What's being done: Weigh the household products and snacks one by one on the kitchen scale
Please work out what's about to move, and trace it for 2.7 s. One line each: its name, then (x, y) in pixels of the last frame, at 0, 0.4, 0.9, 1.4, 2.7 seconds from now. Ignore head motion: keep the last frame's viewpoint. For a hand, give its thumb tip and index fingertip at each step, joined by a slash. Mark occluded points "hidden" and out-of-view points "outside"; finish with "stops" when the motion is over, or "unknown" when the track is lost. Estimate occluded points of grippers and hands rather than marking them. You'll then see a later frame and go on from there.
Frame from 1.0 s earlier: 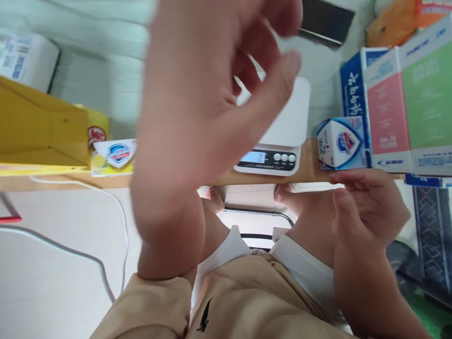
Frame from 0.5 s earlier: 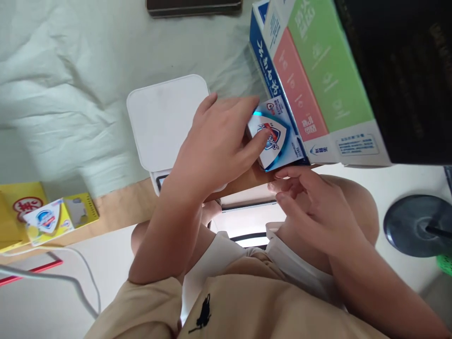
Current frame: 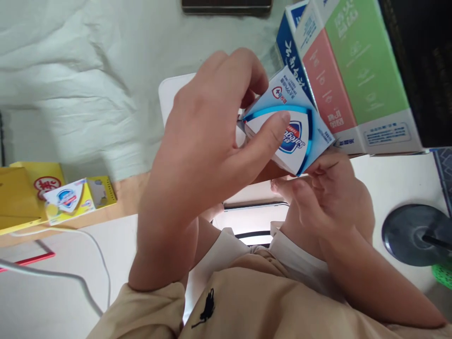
white and blue soap box: (288, 124) (202, 131) (201, 129) (201, 129) (73, 211)
left hand: (273, 116)/(261, 106) (161, 115)/(166, 135) (137, 120)/(132, 136) (153, 125)/(148, 134) outside
right hand: (287, 181)/(299, 175) (226, 150)/(240, 151) (252, 144)/(258, 140) (241, 152)/(250, 137) (93, 227)/(52, 198)

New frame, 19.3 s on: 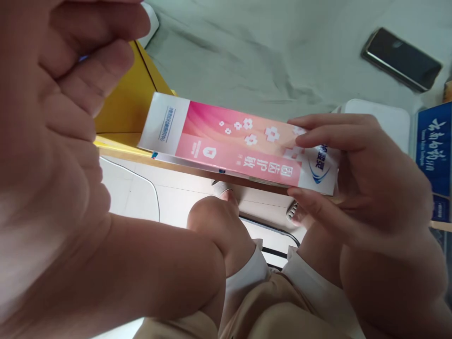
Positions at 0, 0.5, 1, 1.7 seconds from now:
pink toothpaste box: (237, 144) (235, 153) stops
dark blue toothpaste box: (434, 155) (434, 155) (434, 155) (416, 141)
right hand: (291, 187)/(292, 150) (308, 229)/(322, 133) unknown

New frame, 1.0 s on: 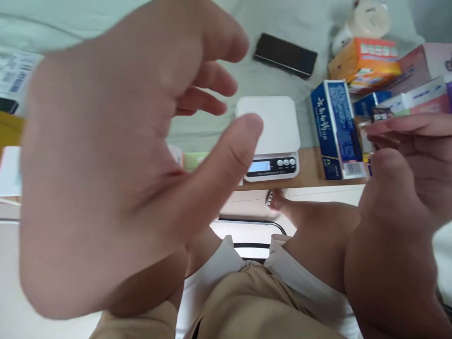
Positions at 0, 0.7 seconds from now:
dark blue toothpaste box: (337, 129) (316, 128)
right hand: (372, 147)/(374, 119) (325, 171)/(349, 149)

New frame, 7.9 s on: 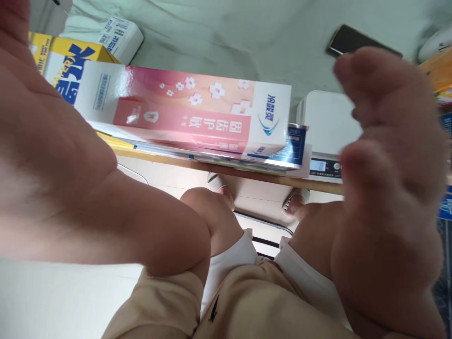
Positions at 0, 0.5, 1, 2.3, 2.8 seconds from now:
brown cocoa snack packet: hidden (423, 139) (398, 135) (331, 128) (340, 127)

